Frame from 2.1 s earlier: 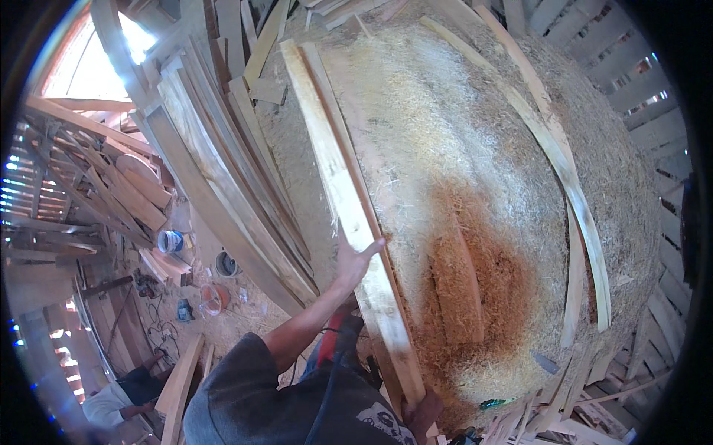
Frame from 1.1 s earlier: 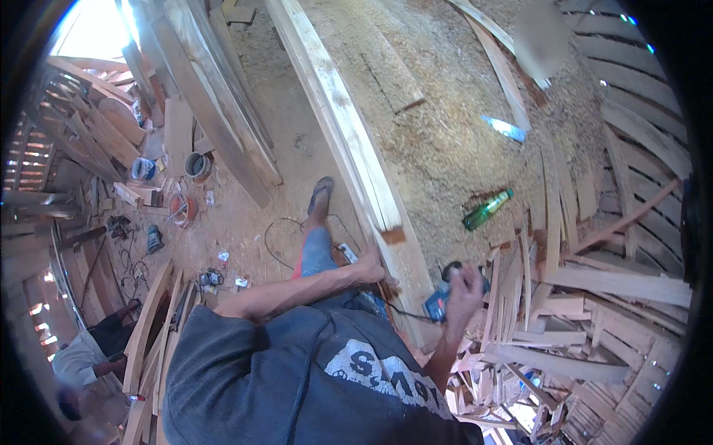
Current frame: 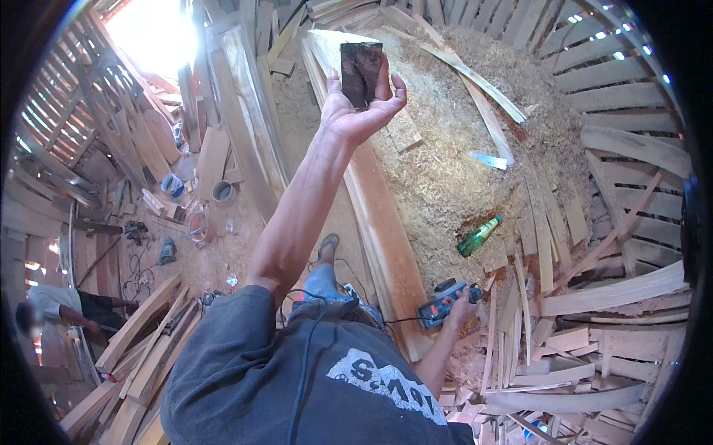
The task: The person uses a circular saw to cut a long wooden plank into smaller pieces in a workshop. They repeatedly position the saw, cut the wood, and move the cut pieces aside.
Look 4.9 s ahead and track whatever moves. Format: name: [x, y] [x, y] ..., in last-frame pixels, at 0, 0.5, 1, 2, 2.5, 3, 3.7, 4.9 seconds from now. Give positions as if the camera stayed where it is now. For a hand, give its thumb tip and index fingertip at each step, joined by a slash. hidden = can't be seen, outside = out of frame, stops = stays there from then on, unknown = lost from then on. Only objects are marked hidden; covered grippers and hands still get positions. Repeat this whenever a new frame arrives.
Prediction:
long pale wooden plank: [340, 53] [358, 97] [368, 163] [377, 159] stops
blue electric hand planer: [446, 304] [449, 304] [415, 231] [352, 138] [330, 84] [318, 55] [311, 31] [357, 130]
left hand: [331, 73]/[363, 63] [354, 150]/[393, 160] [376, 231]/[395, 245] [370, 257]/[374, 250] [359, 204]/[357, 214] [346, 127]/[341, 138] [248, 155]/[249, 165] [333, 102]/[325, 105]
right hand: [467, 286]/[468, 293] [468, 297]/[468, 300] [429, 272]/[436, 278] [369, 164]/[374, 171] [353, 113]/[357, 119] [333, 68]/[335, 69] [315, 32]/[317, 33] [378, 180]/[384, 182]

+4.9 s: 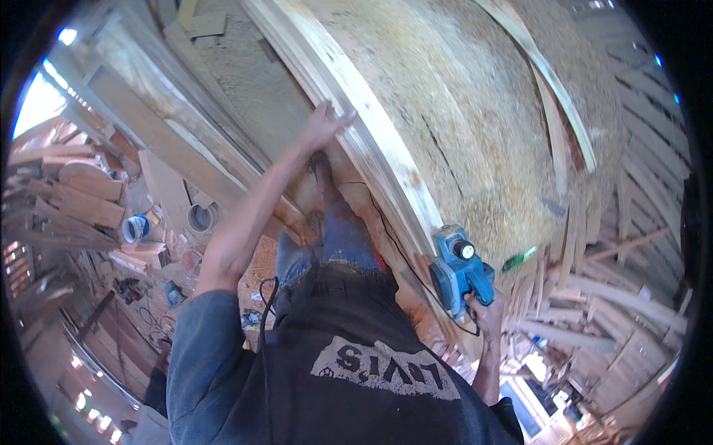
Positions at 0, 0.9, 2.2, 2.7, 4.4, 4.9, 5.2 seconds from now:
blue electric hand planer: [460, 273] [355, 84] outside [416, 160] [475, 332] [473, 321] [463, 302]
left hand: [352, 120]/[325, 109] [294, 95]/[336, 108] [231, 197]/[237, 201] [262, 217]/[271, 220] [437, 224]/[407, 208] [342, 272]/[337, 268] [343, 358]/[346, 359]
right hand: [466, 295]/[471, 293] [361, 80]/[366, 83] outside [428, 184]/[432, 179] [491, 331]/[479, 333] [488, 318]/[477, 322] [476, 286]/[465, 287]

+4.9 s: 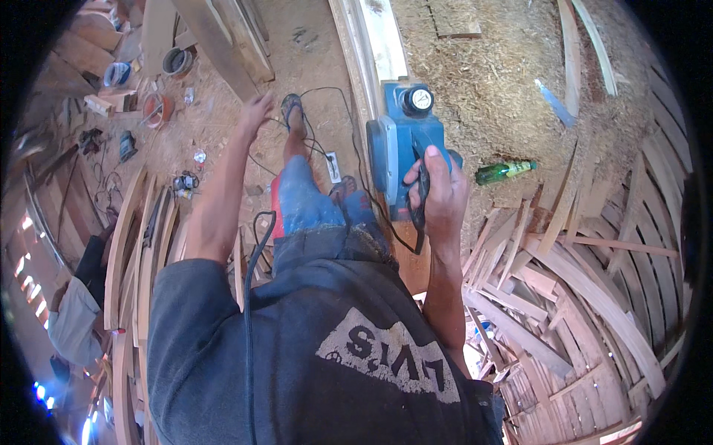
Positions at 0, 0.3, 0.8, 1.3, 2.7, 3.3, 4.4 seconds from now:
blue electric hand planer: [408, 150] [395, 101] [420, 82] [464, 96] [458, 91] [457, 92] [458, 42]
left hand: [273, 100]/[271, 103] [249, 236]/[252, 240] [260, 248]/[264, 251] [197, 234]/[202, 227] [212, 228]/[218, 227] [211, 226]/[218, 223] [342, 274]/[347, 270]
right hand: [435, 147]/[417, 163] [416, 57]/[404, 80] [439, 39]/[423, 61] [453, 46]/[457, 61] [445, 43]/[445, 54] [443, 42]/[443, 51] outside/[434, 19]

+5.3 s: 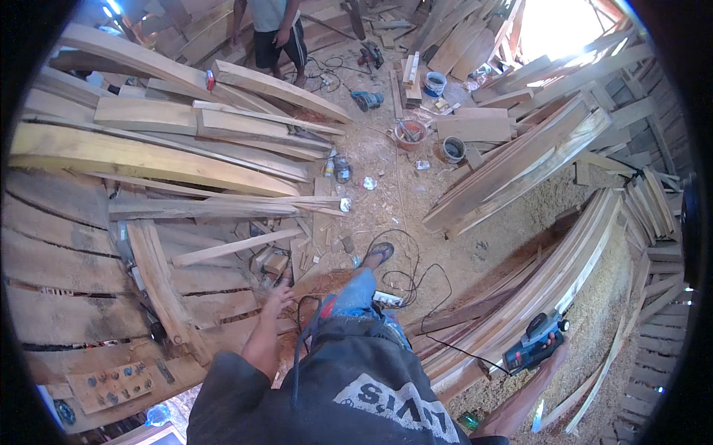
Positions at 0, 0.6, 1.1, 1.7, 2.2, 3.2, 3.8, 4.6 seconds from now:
blue electric hand planer: [535, 342] [535, 334] [536, 330] [538, 331] [525, 360] stops
left hand: [285, 280]/[288, 284] [272, 352]/[274, 357] [167, 387]/[165, 386] [160, 369]/[151, 373] [179, 382]/[158, 371] [20, 231]/[22, 220] [19, 259]/[22, 248] [199, 376]/[206, 377]
right hand: [568, 333]/[558, 331] [564, 321]/[557, 326] [559, 316]/[556, 325] [562, 321]/[567, 334] [205, 413]/[204, 400] unknown

